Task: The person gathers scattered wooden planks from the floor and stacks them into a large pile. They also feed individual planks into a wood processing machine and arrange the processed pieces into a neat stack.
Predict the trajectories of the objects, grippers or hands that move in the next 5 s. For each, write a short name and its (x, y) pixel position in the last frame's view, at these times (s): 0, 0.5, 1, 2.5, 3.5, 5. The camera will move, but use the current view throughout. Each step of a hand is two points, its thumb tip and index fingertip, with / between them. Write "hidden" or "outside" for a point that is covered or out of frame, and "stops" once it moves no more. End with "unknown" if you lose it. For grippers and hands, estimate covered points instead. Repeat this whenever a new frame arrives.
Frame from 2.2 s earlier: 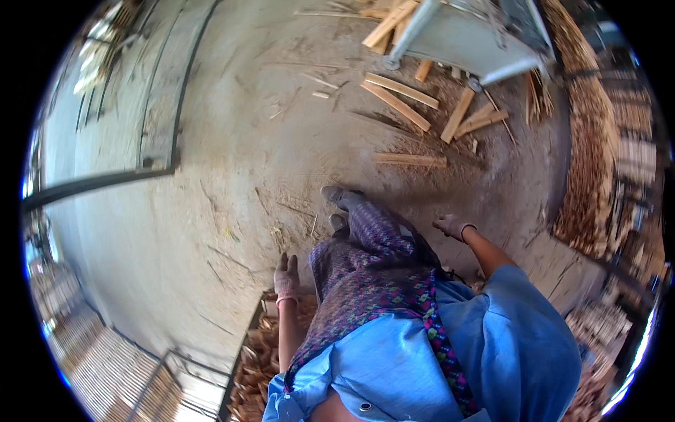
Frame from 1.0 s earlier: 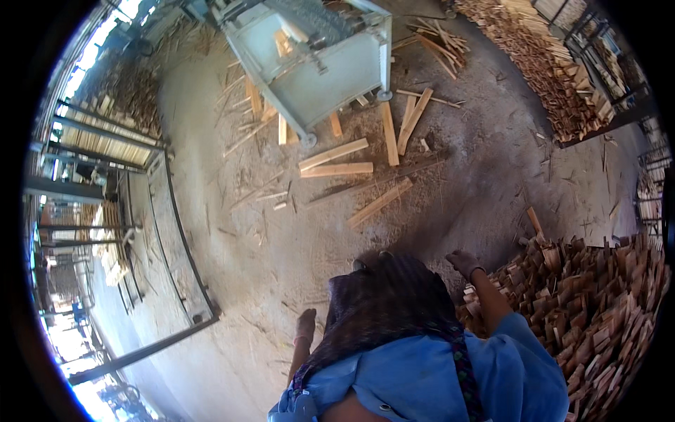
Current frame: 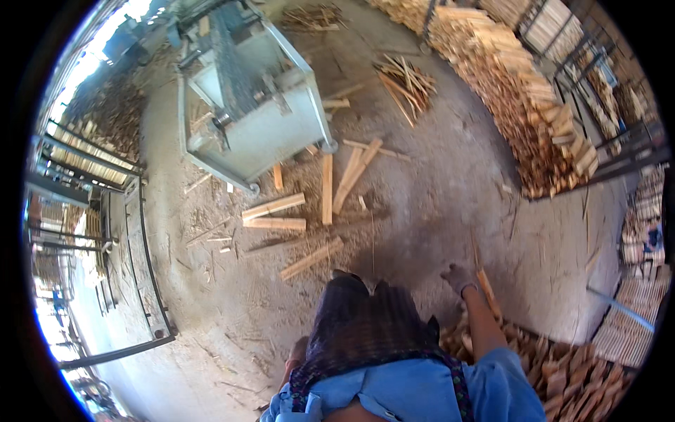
long light wooden plank: (358, 174) (358, 174) (358, 174) (356, 226) (351, 250) (351, 250)
pale wooden plank: (327, 189) (327, 189) (327, 189) (327, 189) (340, 245) (354, 258)
pair of pale wooden planks: (274, 214) (274, 214) (274, 214) (274, 214) (274, 214) (296, 223)
left hand: (312, 346)/(310, 343) (338, 267)/(339, 262) (341, 310)/(341, 313) (385, 220)/(379, 226) (369, 227)/(366, 233) (370, 226)/(374, 226)
right hand: (436, 276)/(444, 266) (461, 261)/(466, 259) (453, 197)/(454, 191) (364, 223)/(349, 222) (345, 248)/(330, 250) (325, 208)/(318, 200)

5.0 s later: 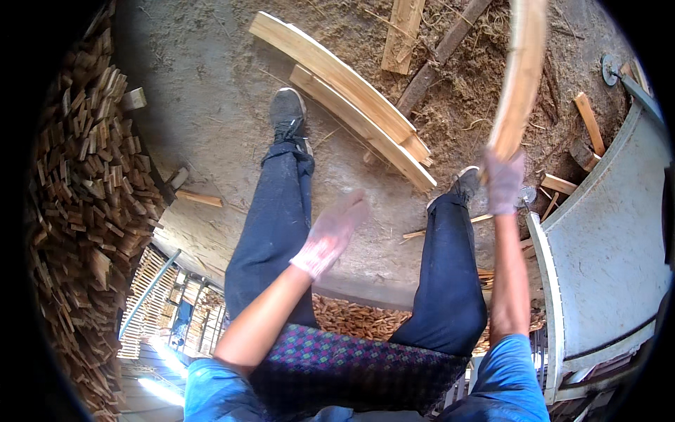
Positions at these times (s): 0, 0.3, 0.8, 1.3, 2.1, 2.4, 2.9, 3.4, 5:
long light wooden plank: (364, 124) (364, 124) (347, 138) (289, 232) hidden hidden hidden hidden hidden
pale wooden plank: (343, 80) (343, 80) (341, 116) (321, 200) hidden hidden hidden hidden hidden
pair of pale wooden planks: (521, 74) (355, 105) (339, 96) (315, 174) hidden hidden hidden hidden hidden
left hand: (366, 209)/(361, 194) (368, 141)/(360, 129) (341, 126)/(355, 127) (307, 193)/(348, 188) outside unknown
right hand: (482, 145)/(502, 144) (407, 183)/(436, 147) (371, 151)/(393, 152) (337, 221)/(361, 221) outside unknown

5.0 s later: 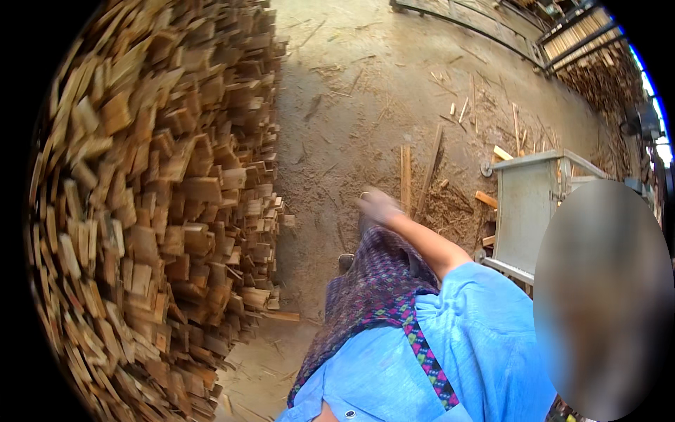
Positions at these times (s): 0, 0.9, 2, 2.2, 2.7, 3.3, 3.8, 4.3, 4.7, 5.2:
bunch of wide wooden planks: hidden hidden hidden hidden hidden (534, 188) (534, 188) (534, 188) (516, 184) (511, 176)
right hand: (353, 209)/(356, 204) (420, 198)/(421, 209) (449, 124)/(448, 134) (448, 117)/(437, 127) (406, 81)/(397, 89) (508, 121)/(502, 124) (507, 127)/(499, 142) (516, 167)/(510, 187) (513, 188)/(505, 197) (508, 181)/(495, 188)

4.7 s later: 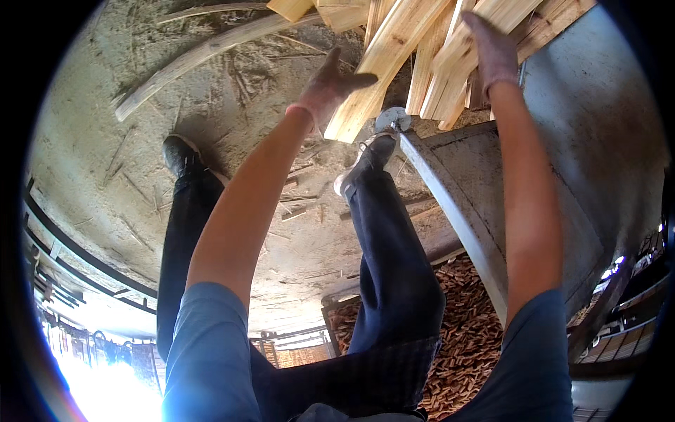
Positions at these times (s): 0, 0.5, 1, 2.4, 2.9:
knotty pale wooden plank: (385, 58) (408, 80) (197, 143) (162, 61) (162, 61)
bunch of wide wooden planks: (480, 37) (457, 62) (247, 86) (216, 45) (216, 45)
reddish-edged wooden plank: (548, 23) (548, 23) (548, 23) (560, 17) (297, 61)
left hand: (384, 82)/(344, 48) (406, 87)/(412, 69) (242, 181)/(248, 170) (347, 130)/(323, 91) (346, 95)/(303, 54)
right hand: (467, 20)/(468, 23) (453, 52)/(442, 53) (259, 124)/(268, 125) outside/(574, 23) outside/(297, 1)

